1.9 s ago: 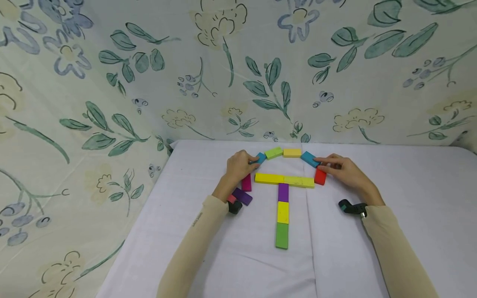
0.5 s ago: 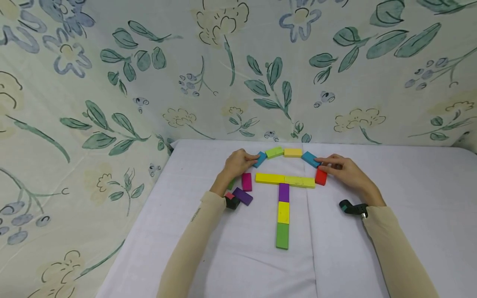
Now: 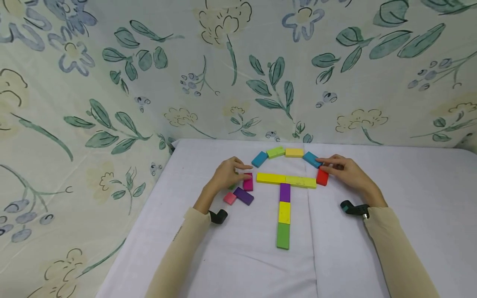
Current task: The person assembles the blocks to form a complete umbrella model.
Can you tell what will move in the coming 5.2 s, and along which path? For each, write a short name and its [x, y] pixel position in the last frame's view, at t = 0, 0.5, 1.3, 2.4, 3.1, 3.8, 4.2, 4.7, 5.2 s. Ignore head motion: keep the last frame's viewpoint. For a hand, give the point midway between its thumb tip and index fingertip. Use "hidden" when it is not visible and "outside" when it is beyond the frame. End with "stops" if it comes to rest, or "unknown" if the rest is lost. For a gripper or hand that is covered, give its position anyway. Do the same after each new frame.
magenta rectangular block: [248, 182] [248, 182] [248, 176] [251, 170] stops
left hand: [255, 172] [254, 182] [253, 179] [257, 171] [257, 170] [256, 169] [256, 169] [252, 177] [246, 196]

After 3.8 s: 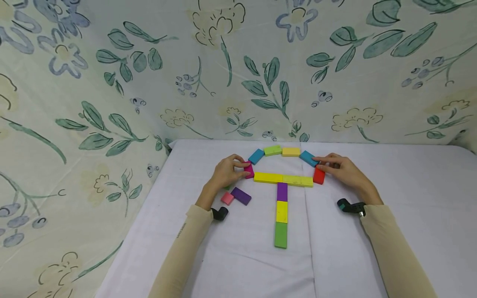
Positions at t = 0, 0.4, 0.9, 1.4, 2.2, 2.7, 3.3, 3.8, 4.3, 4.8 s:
purple rectangular block: [241, 196] [241, 196] [241, 196] [241, 197] [251, 210] [266, 249] [267, 252] stops
left hand: [253, 169] [253, 169] [249, 178] [243, 196] [250, 212] [264, 248] [266, 253] stops

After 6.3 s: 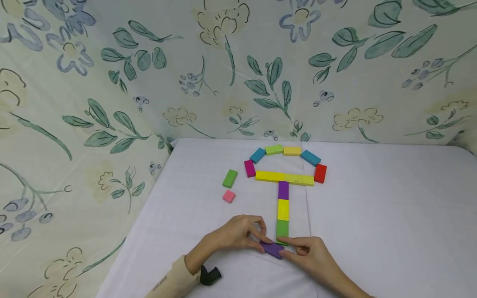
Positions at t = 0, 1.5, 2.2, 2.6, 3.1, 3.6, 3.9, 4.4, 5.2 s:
green rectangular block: [230, 179] [230, 178] [229, 177] [238, 182] [247, 223] [247, 234] stops
left hand: [272, 250] [234, 179] [234, 177] [242, 185] [250, 225] [251, 236] [253, 234] [252, 228] [252, 230]

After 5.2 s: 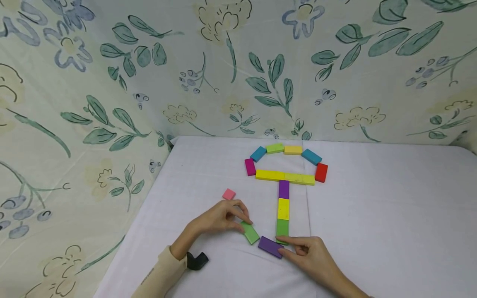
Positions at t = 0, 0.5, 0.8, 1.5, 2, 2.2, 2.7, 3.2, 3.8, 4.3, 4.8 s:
small pink square block: [229, 195] [229, 195] [229, 195] [229, 195] [229, 195] [229, 195] [229, 195] [235, 204] [242, 214] stops
left hand: [252, 229] [253, 228] [254, 228] [253, 227] [244, 206] [231, 194] [231, 195] [238, 203] [246, 214] stops

